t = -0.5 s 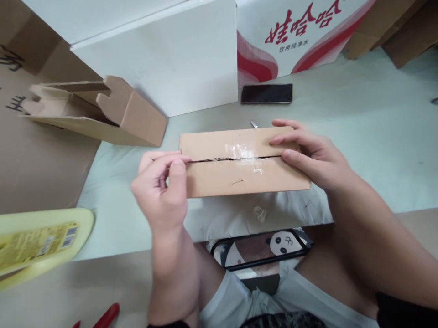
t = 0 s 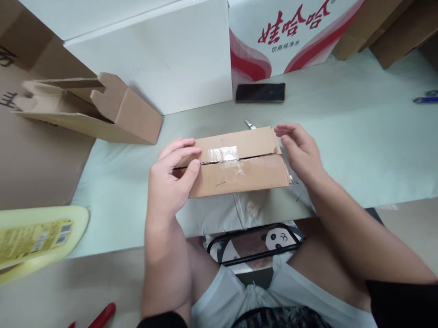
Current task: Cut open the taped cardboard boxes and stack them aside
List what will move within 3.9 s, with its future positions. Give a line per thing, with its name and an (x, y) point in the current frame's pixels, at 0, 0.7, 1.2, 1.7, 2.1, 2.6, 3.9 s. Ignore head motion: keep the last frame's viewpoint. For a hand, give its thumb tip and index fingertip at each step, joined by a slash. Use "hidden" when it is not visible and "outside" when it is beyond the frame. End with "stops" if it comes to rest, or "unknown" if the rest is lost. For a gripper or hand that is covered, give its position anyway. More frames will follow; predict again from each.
small taped cardboard box: (234, 162) (234, 162) (236, 162) (235, 163) (235, 162) (233, 161) (209, 128)
white utility knife: (250, 125) (296, 111) (319, 127) (274, 148) (311, 131) (311, 116) (290, 143)
left hand: (196, 159)/(202, 153) (193, 159)/(203, 154) (198, 160)/(203, 155) (199, 161)/(204, 155) (199, 161)/(204, 154) (198, 159)/(201, 154) (178, 157)/(192, 152)
right hand: (279, 137)/(269, 129) (324, 108)/(323, 105) (317, 132)/(332, 122) (273, 150)/(284, 143) (318, 130)/(327, 124) (304, 124)/(301, 114) (246, 169)/(236, 149)

